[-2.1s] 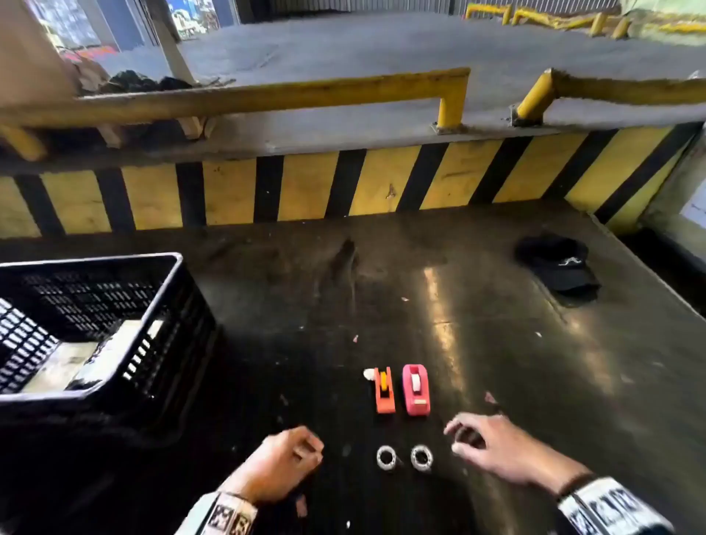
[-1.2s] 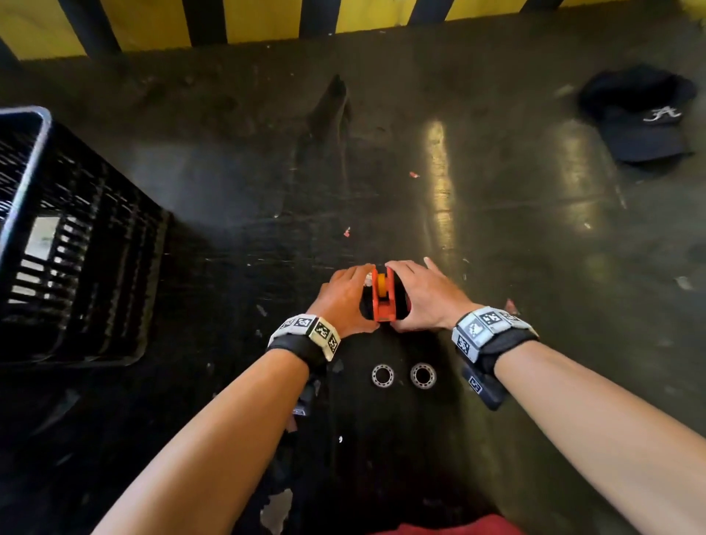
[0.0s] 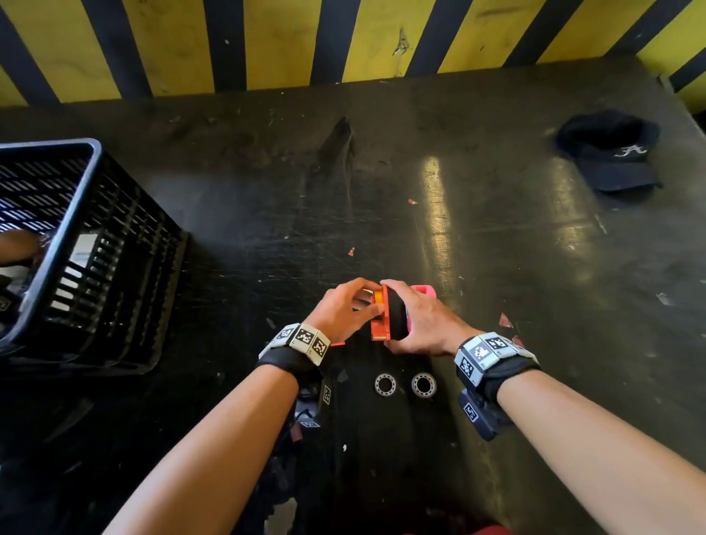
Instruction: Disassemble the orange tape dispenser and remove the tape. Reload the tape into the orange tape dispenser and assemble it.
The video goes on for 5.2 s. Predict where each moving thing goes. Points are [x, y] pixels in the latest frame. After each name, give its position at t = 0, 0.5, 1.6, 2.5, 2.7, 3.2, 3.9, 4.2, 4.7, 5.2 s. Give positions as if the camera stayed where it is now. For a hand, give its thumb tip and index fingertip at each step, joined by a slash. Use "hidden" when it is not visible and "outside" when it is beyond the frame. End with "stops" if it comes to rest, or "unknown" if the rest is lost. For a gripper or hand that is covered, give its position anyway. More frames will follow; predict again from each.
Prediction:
orange tape dispenser body: [382, 317] [391, 327] [395, 329] [393, 314] [390, 307] [392, 304] [391, 310] stops
orange tape dispenser side cover: [338, 342] [338, 342] hidden [333, 323] [333, 322] [373, 293] [379, 308] stops
yellow tape roll: [378, 298] [338, 377] stops
clear tape roll: [385, 384] [385, 384] [379, 314] [390, 294] [387, 290] [388, 285] [387, 292] stops
left hand: [379, 308]/[378, 289] [346, 387]/[341, 352] [377, 327]/[378, 302] [346, 330]/[333, 285] [337, 355]/[328, 290] [377, 315]/[368, 273] [384, 319]/[380, 282] [385, 323]/[382, 290] [382, 289]/[388, 272] [390, 294]/[391, 291]
right hand: [387, 343]/[386, 281] [395, 357]/[394, 294] [395, 355]/[396, 293] [392, 336]/[393, 285] [388, 329]/[391, 282] [394, 321]/[389, 278] [394, 326]/[388, 287] [397, 327]/[392, 288] [392, 336]/[389, 285] [393, 333]/[395, 282]

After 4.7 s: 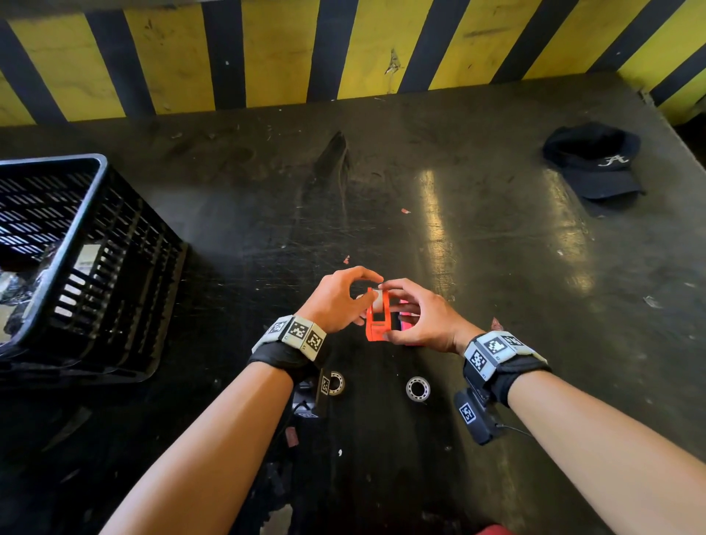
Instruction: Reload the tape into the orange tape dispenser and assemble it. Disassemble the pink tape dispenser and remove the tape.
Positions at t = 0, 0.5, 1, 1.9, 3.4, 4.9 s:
pink tape dispenser: [409, 320] [409, 320] [409, 320] [409, 320] [409, 320] [411, 303]
thin clear tape roll: hidden hidden hidden hidden [415, 309] [385, 291]
left hand: [374, 294]/[380, 278] [382, 298]/[383, 295] [381, 326]/[383, 321] [381, 333]/[384, 278] [374, 345]/[362, 265] [385, 306]/[385, 281]
right hand: [384, 339]/[381, 290] [385, 336]/[387, 287] [386, 332]/[387, 287] [391, 334]/[389, 288] [413, 311]/[411, 267] [411, 332]/[416, 274]

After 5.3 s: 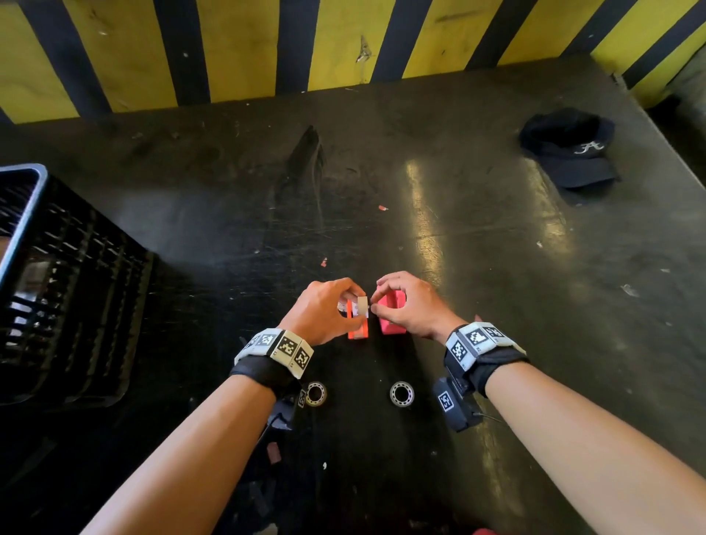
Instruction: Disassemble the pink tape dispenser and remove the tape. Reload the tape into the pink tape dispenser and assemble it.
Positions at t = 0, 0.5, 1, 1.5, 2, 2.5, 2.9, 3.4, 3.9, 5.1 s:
clear tape roll: [402, 394] [402, 394] [402, 394] [398, 381] [388, 356] [386, 366] [395, 357] [387, 349] [387, 301] [389, 299]
thin clear tape roll: [362, 307] [358, 320] [356, 346] [355, 372] [354, 396] stops
clear plastic spindle: [370, 308] [371, 322] [406, 352] [434, 363] [399, 351] [394, 357] [402, 355] [390, 347] [390, 302] hidden
left hand: [364, 322]/[362, 298] [361, 339]/[356, 316] [379, 405]/[371, 364] [405, 402]/[404, 370] [398, 368]/[402, 343] [389, 356]/[391, 346] [389, 379]/[397, 343] [384, 367]/[387, 337] [386, 319]/[384, 291] [390, 316]/[383, 277]
right hand: [371, 309]/[373, 303] [370, 324]/[376, 324] [413, 356]/[416, 356] [437, 366]/[441, 366] [400, 358]/[405, 357] [395, 357]/[399, 361] [399, 358]/[401, 359] [406, 344]/[406, 340] [397, 339]/[396, 273] [380, 341]/[391, 284]

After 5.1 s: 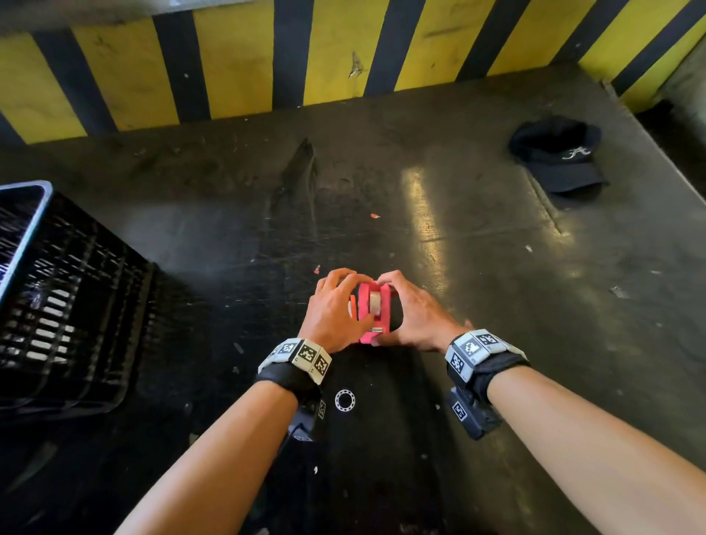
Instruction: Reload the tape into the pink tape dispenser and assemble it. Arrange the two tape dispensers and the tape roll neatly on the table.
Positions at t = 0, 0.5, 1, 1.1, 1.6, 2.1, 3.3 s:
yellow tape roll: [307, 398] [307, 398] [307, 398] [307, 398] [307, 398] [307, 398] [274, 370]
thin clear tape roll: [345, 400] [345, 400] [345, 400] [345, 400] [345, 400] [345, 400] [316, 362]
left hand: [377, 321]/[370, 282] [370, 312]/[369, 304] [369, 334]/[370, 327] [368, 337]/[370, 332] [368, 344]/[384, 342] [320, 376]/[319, 348] [282, 384]/[283, 354]
right hand: [367, 345]/[378, 289] [369, 347]/[372, 294] [367, 345]/[373, 296] [365, 349]/[372, 297] [374, 350]/[378, 299] [388, 343]/[383, 300] [317, 372]/[307, 351]

